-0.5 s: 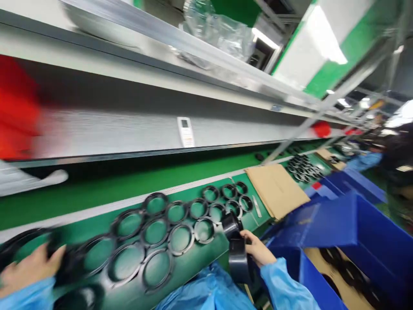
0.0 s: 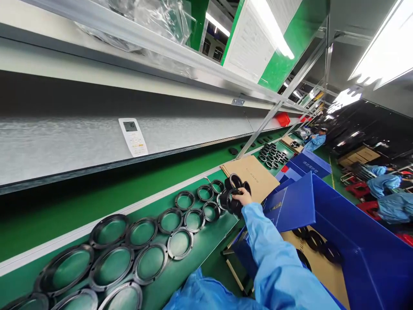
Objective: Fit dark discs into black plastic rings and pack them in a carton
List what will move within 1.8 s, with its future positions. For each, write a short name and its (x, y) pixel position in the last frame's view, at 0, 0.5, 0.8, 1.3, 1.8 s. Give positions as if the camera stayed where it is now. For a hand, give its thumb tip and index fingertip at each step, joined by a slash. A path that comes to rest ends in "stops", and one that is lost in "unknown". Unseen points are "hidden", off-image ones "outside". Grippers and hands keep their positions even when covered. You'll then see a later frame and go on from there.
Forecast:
stack of black plastic rings: (235, 195) (233, 203) (253, 210) (237, 238) (224, 224)
black plastic ring: (224, 201) (233, 178) (253, 188) (251, 210) (231, 198)
right hand: (233, 196)/(238, 193) (236, 201)/(236, 191) (256, 209)/(255, 201) (242, 238)/(238, 230) (220, 223)/(221, 211)

